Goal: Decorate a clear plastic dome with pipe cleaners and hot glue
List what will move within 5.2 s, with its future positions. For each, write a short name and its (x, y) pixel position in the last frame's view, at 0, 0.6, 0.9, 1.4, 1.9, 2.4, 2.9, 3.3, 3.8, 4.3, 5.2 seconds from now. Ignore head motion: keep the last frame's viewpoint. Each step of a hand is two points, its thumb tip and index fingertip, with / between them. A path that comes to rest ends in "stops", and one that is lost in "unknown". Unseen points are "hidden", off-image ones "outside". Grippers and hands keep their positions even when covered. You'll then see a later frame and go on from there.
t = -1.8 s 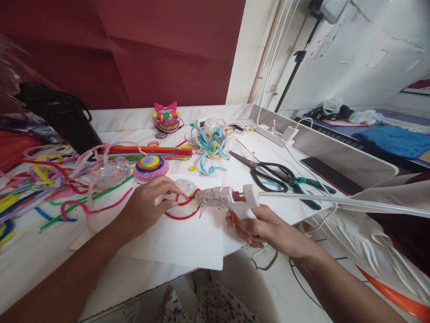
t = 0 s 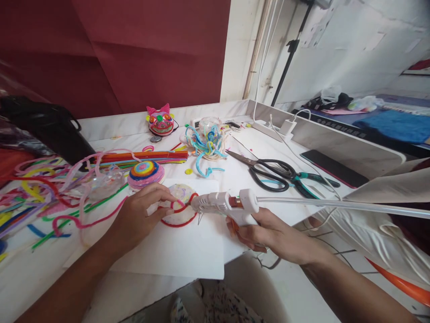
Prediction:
white hot glue gun: (232, 205) (229, 201) (230, 203) (231, 204) (229, 202) (231, 204) (232, 206) (231, 202) (227, 198) (225, 195) (234, 194)
right hand: (238, 233)/(239, 238) (235, 228)/(233, 232) (235, 227)/(234, 233) (237, 228)/(235, 234) (234, 226)/(233, 232) (238, 228)/(235, 233) (239, 231)/(237, 236) (237, 227)/(235, 233) (233, 226)/(239, 232) (230, 223)/(237, 231) (236, 216)/(225, 221)

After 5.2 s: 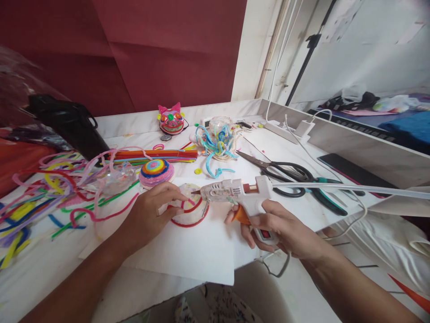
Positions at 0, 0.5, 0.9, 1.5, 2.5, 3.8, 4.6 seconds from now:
white hot glue gun: (247, 196) (344, 170) (329, 173) (291, 175) (301, 182) stops
right hand: (250, 221)/(238, 224) (337, 186)/(317, 196) (323, 178)/(318, 168) (296, 184)/(289, 176) (200, 201)/(194, 203) (197, 202)/(194, 198) (197, 199)/(194, 199)

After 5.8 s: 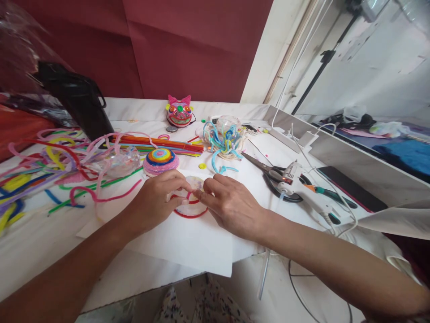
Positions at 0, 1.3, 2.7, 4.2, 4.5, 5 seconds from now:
right hand: (205, 196)/(198, 197) (262, 217)/(240, 208) (214, 207)/(200, 201) (201, 211)/(188, 203) outside/(105, 313) (286, 224)/(268, 215)

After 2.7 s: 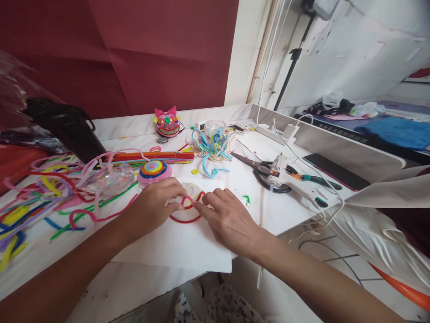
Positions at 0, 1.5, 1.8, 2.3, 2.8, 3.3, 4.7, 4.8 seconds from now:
white hot glue gun: (288, 177) (288, 177) (288, 177) (288, 177) (288, 177) (282, 173) (245, 234) (240, 234)
right hand: (207, 209)/(195, 205) (195, 214)/(183, 210) outside/(111, 317) (273, 215)/(257, 208) (300, 184)/(288, 176) (297, 189)/(281, 173) (245, 256)/(232, 245) (243, 258)/(228, 246)

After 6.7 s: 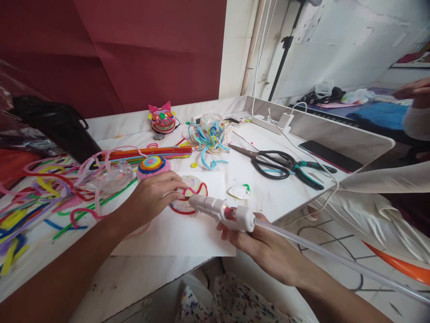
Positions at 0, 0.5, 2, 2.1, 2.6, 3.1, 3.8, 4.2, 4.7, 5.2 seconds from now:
white hot glue gun: (224, 213) (223, 211) (223, 211) (223, 211) (224, 207) (224, 209) (230, 210) (238, 212) (243, 215) (250, 214)
right hand: (230, 230)/(221, 236) (230, 230)/(220, 233) (229, 228)/(220, 233) (228, 227)/(221, 233) (229, 223)/(222, 229) (230, 227)/(222, 232) (235, 227)/(225, 226) (241, 232)/(229, 232) (244, 234)/(233, 235) (249, 236)/(235, 234)

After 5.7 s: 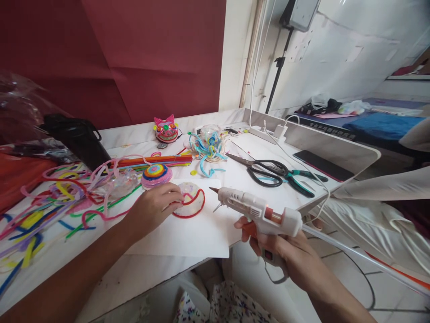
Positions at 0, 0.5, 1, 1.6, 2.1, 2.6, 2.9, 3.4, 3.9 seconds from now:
white hot glue gun: (261, 214) (311, 203) (291, 171) (267, 168) (263, 169) (268, 173) stops
left hand: (180, 199)/(184, 203) (175, 211)/(183, 205) (168, 213)/(183, 207) (173, 213)/(185, 206) stops
right hand: (256, 234)/(242, 226) (296, 216)/(283, 208) (290, 182)/(285, 174) (271, 175)/(267, 166) (265, 176)/(262, 169) (213, 194)/(204, 193) (190, 187)/(185, 186) stops

